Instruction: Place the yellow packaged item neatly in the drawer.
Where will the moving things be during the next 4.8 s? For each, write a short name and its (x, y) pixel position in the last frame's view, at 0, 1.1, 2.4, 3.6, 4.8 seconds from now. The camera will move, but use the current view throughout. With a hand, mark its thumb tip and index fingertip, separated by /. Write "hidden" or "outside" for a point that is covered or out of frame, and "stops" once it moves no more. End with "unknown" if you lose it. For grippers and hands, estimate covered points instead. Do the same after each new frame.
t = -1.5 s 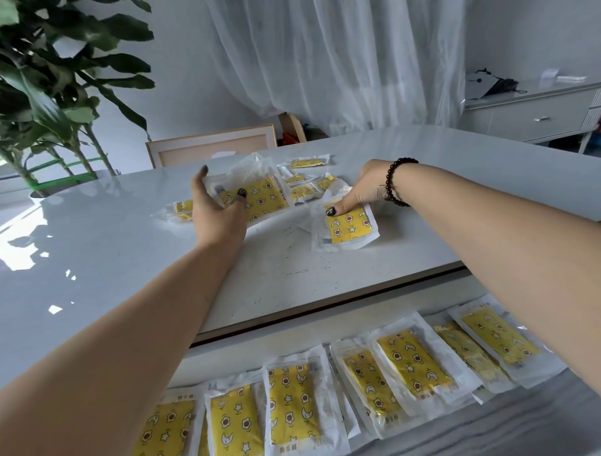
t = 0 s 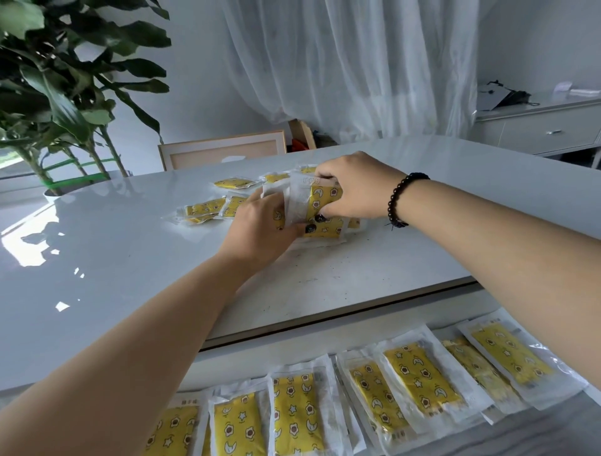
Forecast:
bunch of yellow packets: (319, 199) (364, 217) (379, 203) (317, 325) (309, 325)
bunch of yellow packets: (280, 209) (262, 227) (259, 244) outside outside
left hand: (302, 221)/(296, 203) (265, 232)/(262, 204) (267, 244)/(273, 150) (202, 344)/(297, 404) (279, 398)/(318, 421)
right hand: (319, 212)/(327, 196) (345, 224)/(356, 192) (375, 203)/(369, 185) (310, 299)/(347, 256) (299, 362)/(330, 334)

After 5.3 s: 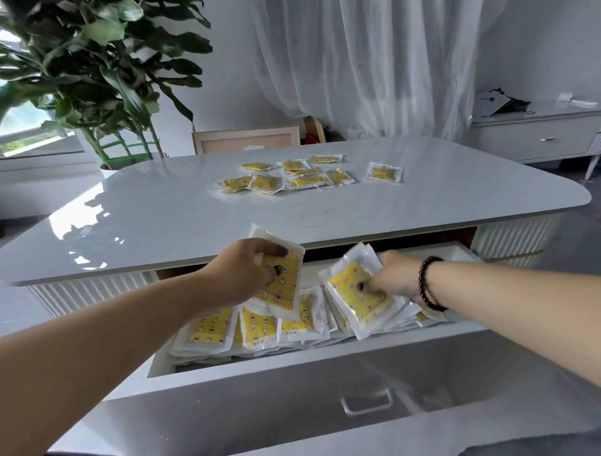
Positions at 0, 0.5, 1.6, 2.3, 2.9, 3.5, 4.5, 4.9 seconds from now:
bunch of yellow packets: (360, 292) (333, 302) (385, 300) stops
bunch of yellow packets: (277, 275) (270, 278) (340, 273) (438, 291) (441, 295) stops
yellow patterned packet: hidden hidden hidden hidden hidden hidden (306, 190) (303, 211)
yellow patterned packet: (256, 166) (256, 166) (256, 166) (256, 166) (256, 166) (256, 166) (262, 169) (259, 180)
yellow patterned packet: (293, 165) (293, 165) (293, 165) (293, 165) (293, 165) (293, 165) (298, 167) (299, 180)
left hand: (278, 268)/(291, 250) (267, 269)/(277, 251) (337, 272)/(321, 249) (329, 288)/(320, 265) (311, 248)/(308, 227) (265, 179)/(251, 169) (299, 172)/(296, 167) (299, 194)/(295, 187)
right hand: (355, 289)/(362, 282) (336, 295)/(343, 296) (347, 261)/(338, 258) (437, 277)/(441, 278) (399, 261)/(408, 264) (353, 167)/(366, 159) (308, 172)/(317, 182) (307, 191)/(314, 196)

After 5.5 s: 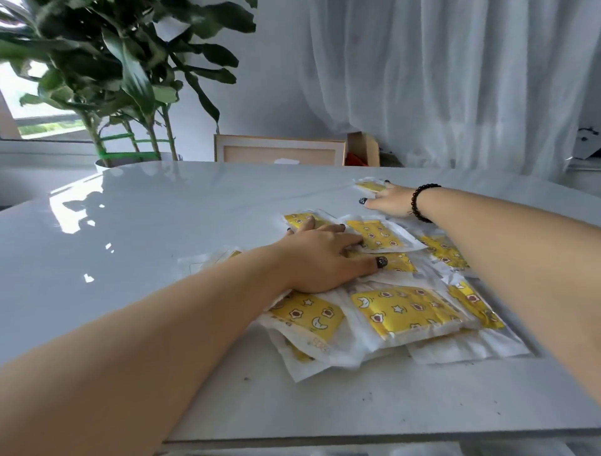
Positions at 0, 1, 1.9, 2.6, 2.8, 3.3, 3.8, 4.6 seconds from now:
yellow patterned packet: (373, 186) (386, 205) (432, 160) (298, 316) (279, 337) (227, 370) (219, 351) (203, 348)
yellow patterned packet: (406, 310) (406, 310) (406, 310) (406, 310) (406, 310) (406, 310) (409, 314) (416, 323)
left hand: (381, 261)/(363, 236) (277, 191)/(290, 174) (335, 201)/(333, 225) (407, 296)/(422, 377) (219, 306)/(287, 332) (189, 376)/(235, 372) (164, 338)/(225, 347) (173, 358)/(98, 286)
right hand: (361, 201)/(374, 202) (388, 218)/(408, 211) (589, 148)/(534, 150) unknown

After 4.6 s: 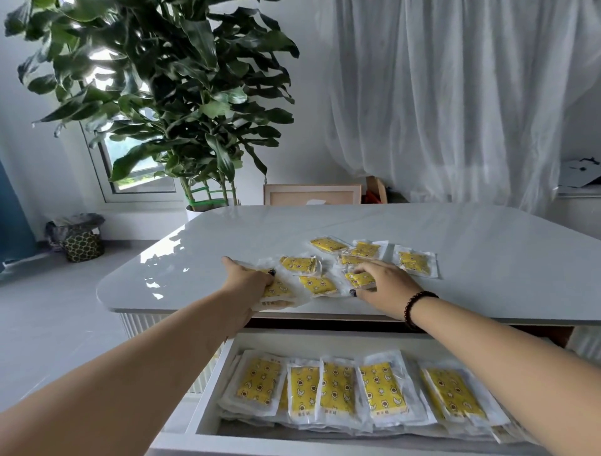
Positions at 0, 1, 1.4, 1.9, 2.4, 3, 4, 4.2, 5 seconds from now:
yellow patterned packet: (272, 296) (276, 313) (285, 313) (290, 313) (292, 314) (289, 303) (294, 273) (299, 265) (301, 256)
yellow patterned packet: (362, 279) (377, 278) (364, 277) (355, 277) (319, 299) (318, 278) (350, 254) (348, 253) (354, 261)
left hand: (272, 277)/(244, 260) (282, 293)/(279, 301) (288, 297)/(288, 300) (294, 295)/(296, 296) (293, 290)/(298, 299) (299, 274)/(299, 274) (302, 267)/(299, 257) (301, 264)/(307, 250) (304, 270)/(294, 263)
right hand: (355, 288)/(353, 271) (309, 302)/(308, 302) (366, 289)/(375, 269) (370, 282)/(372, 285) (334, 283)/(332, 287) (316, 284)/(334, 263) (334, 267)/(334, 253) (328, 256)/(331, 253) (340, 273)/(350, 257)

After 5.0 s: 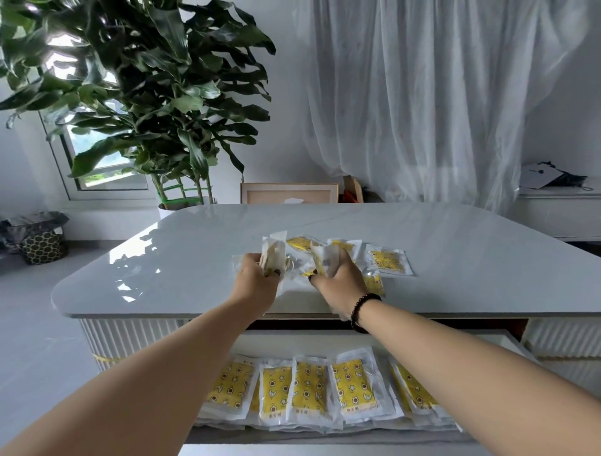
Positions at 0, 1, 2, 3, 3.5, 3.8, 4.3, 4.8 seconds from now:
yellow patterned packet: (272, 256) (310, 345) (314, 332) (248, 374) (248, 380) stops
yellow patterned packet: (325, 260) (473, 374) (457, 387) stops
yellow patterned packet: (363, 285) (363, 285) (363, 285) (363, 285) (363, 285) (363, 285) (349, 287) (350, 287)
left hand: (276, 270)/(266, 263) (318, 342)/(304, 318) (308, 321)/(308, 316) (213, 332)/(217, 332) (224, 322)/(232, 320) (226, 304)/(238, 297) (245, 267)/(239, 278) (261, 267)/(249, 268)
right hand: (312, 273)/(322, 257) (466, 366)/(476, 358) (402, 345)/(415, 364) (268, 362)/(279, 358) (281, 365)/(282, 363) (298, 340)/(290, 346) (337, 286)/(380, 268) (342, 289)/(365, 275)

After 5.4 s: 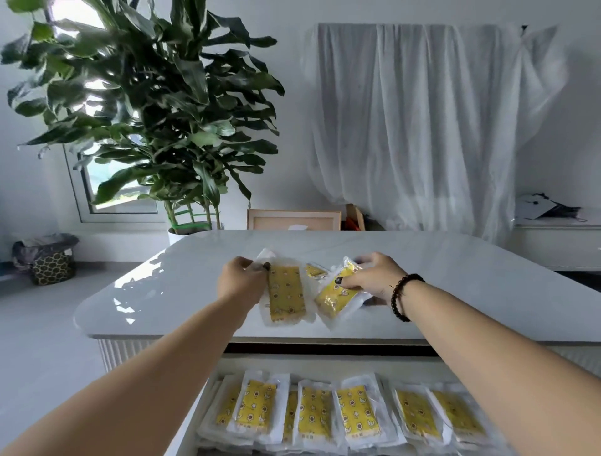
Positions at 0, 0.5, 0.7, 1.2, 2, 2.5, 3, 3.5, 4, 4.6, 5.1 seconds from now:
yellow patterned packet: (285, 292) (304, 297) (304, 306) (293, 300) (297, 337) (312, 326) (302, 328) (293, 300) (305, 298) (308, 310) (312, 317)
yellow patterned packet: (337, 291) (336, 346) (334, 361) (377, 331) (382, 325) (383, 321) (345, 359) (396, 301) (390, 300) (346, 296) (331, 292)
left hand: (259, 262)/(258, 265) (281, 259)/(277, 267) (279, 265)/(281, 276) (267, 276)/(271, 287) (270, 318)/(295, 319) (309, 323)/(304, 302) (311, 315)/(297, 308) (296, 287)/(290, 264) (305, 288)/(313, 277) (318, 280)/(321, 290) (328, 283)/(320, 293)
right hand: (338, 286)/(345, 269) (320, 302)/(331, 316) (322, 335)/(329, 333) (365, 303)/(366, 306) (368, 303)/(365, 300) (357, 300)/(369, 310) (326, 321)/(337, 337) (394, 293)/(422, 288) (383, 290)/(390, 288) (348, 292)/(347, 286) (328, 287)/(327, 266)

